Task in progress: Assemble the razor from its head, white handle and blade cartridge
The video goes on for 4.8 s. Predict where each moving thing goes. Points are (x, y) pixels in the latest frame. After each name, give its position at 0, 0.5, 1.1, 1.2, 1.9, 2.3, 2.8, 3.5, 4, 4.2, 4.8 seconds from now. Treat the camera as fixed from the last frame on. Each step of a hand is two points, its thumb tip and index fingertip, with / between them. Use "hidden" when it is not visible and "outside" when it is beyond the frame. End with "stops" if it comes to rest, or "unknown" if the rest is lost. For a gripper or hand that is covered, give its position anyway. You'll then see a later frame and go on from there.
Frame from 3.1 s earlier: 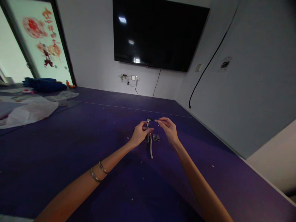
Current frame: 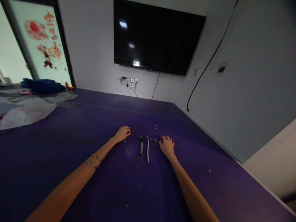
dark blade cartridge: (133, 134) (148, 132) (152, 135) (152, 135) (154, 137) (154, 139) (154, 139) (154, 139) hidden hidden hidden
left hand: (131, 133)/(132, 134) (145, 132)/(145, 132) (151, 135)/(151, 135) (151, 136)/(151, 135) (152, 140)/(154, 135) (151, 143)/(154, 135) (153, 144)/(154, 137) (152, 144)/(155, 136) (150, 134)/(149, 134) (145, 145)/(142, 144) (143, 149)/(141, 150)
right hand: (161, 141)/(161, 139) (161, 140)/(161, 139) (163, 138)/(161, 137) (161, 136)/(159, 135) (158, 137)/(157, 137) (158, 139)/(156, 138) (157, 139)/(155, 139) (159, 138)/(157, 138) (163, 138)/(163, 136) stops

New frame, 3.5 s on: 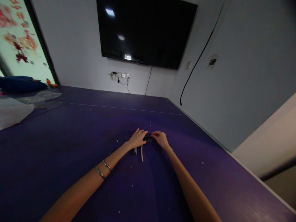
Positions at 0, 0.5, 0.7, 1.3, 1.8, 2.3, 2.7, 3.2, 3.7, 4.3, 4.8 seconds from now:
black and silver razor handle: (135, 150) (135, 150) (135, 150) (134, 144) (142, 140) (157, 146) (183, 145) (183, 148) hidden hidden (183, 148)
long white handle: (142, 152) (142, 152) (142, 152) (142, 152) (142, 152) (142, 152) (142, 152) (144, 151) (150, 147) (174, 148) (198, 151)
razor head with green strip: hidden hidden hidden (134, 136) (142, 127) (156, 132) (178, 134) (178, 138) hidden hidden (178, 139)
left hand: (147, 141)/(149, 133) (144, 132)/(143, 132) (139, 144)/(136, 143) (137, 148)/(135, 149) (143, 143)/(140, 146) (155, 149)/(150, 151) (146, 148)/(140, 151) (143, 148)/(140, 149) (147, 144)/(143, 147) (159, 145)/(154, 146) (148, 141)/(148, 135)
right hand: (153, 135)/(151, 134) (158, 134)/(157, 132) (158, 135)/(157, 133) (157, 135)/(156, 134) (150, 134)/(149, 133) (155, 140)/(155, 140) (179, 141)/(179, 142) (181, 144)/(181, 145) (170, 137)/(170, 135) (165, 136)/(164, 134) (190, 144)/(189, 146)

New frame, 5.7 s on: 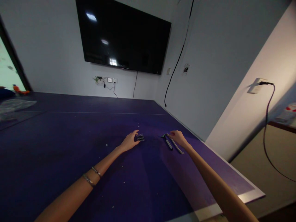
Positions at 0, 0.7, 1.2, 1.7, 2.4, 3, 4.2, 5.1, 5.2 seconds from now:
blade cartridge tray: (140, 138) (156, 142) (178, 139) stops
left hand: (139, 141)/(140, 131) (152, 148)/(153, 134) (145, 146)/(145, 135) (140, 147)/(141, 137) (108, 145)/(110, 140) (102, 147)/(103, 141) stops
right hand: (169, 136)/(169, 135) (159, 147)/(154, 138) (182, 142)/(175, 135) unknown

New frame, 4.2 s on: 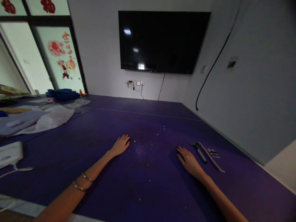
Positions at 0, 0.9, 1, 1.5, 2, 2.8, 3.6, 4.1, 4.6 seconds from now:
black and silver razor handle: (201, 155) (199, 152) (199, 152) (191, 144) (172, 143) (145, 143) stops
long white handle: (210, 158) (210, 158) (210, 158) (210, 158) (210, 158) (210, 158) (210, 156) (208, 153) (195, 149)
razor head with green strip: (194, 144) (194, 144) (192, 144) (185, 134) (167, 135) (146, 135) stops
right hand: (178, 156)/(176, 149) (203, 157)/(200, 157) (203, 157)/(200, 157) (194, 149)/(191, 149) (178, 152)/(172, 148) (202, 158)/(199, 156) (218, 160)/(220, 164) (210, 159)/(215, 165) (196, 154)/(199, 160)

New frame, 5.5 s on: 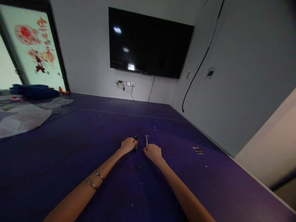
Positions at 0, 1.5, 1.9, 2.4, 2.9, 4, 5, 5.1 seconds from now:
blade cartridge tray: (198, 150) hidden (176, 143) (155, 143) stops
left hand: (135, 140)/(135, 144) (134, 140)/(132, 144) (134, 140)/(133, 144) (134, 140)/(133, 144) (134, 140)/(133, 144) (124, 136)/(123, 132) (120, 137)/(120, 134) (120, 136)/(119, 133)

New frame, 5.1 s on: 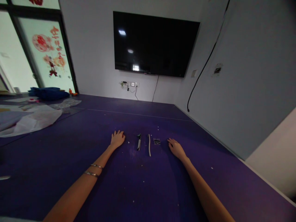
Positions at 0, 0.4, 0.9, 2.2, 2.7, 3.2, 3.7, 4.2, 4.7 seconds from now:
black and silver razor handle: (139, 143) (139, 143) (139, 144) (134, 139) (135, 140) (135, 138) (135, 136) (140, 135) (143, 134)
razor head with green strip: (139, 136) (139, 136) (140, 136) (138, 135) (139, 135) (153, 137) stops
left hand: (123, 135)/(123, 132) (131, 134)/(130, 134) (143, 140)/(139, 139) (136, 133)/(138, 136) (138, 134)/(138, 138) unknown
right hand: (170, 144)/(167, 140) (170, 144)/(167, 140) (170, 143)/(167, 140) (170, 144)/(167, 140) (169, 144)/(167, 140) (169, 144)/(167, 140) (169, 144)/(167, 140) (170, 144)/(167, 140) (159, 140)/(159, 142)

